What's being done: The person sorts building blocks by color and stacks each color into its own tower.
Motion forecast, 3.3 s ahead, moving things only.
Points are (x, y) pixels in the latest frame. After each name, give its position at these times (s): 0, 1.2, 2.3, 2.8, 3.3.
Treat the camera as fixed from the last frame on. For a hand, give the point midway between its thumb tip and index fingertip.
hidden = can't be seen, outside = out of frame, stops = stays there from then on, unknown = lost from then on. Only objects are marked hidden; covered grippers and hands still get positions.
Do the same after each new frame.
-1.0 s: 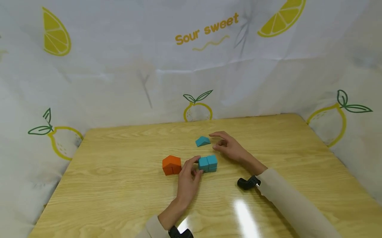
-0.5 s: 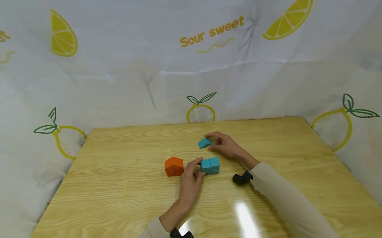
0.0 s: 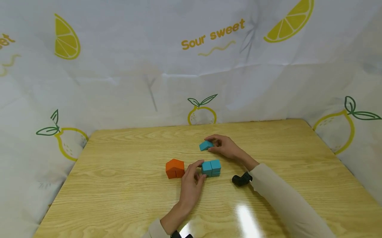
teal triangular block: (206, 145) (209, 145) (212, 153) (211, 160) (211, 162)
right hand: (212, 145) (216, 144) (219, 153) (219, 160) (218, 163)

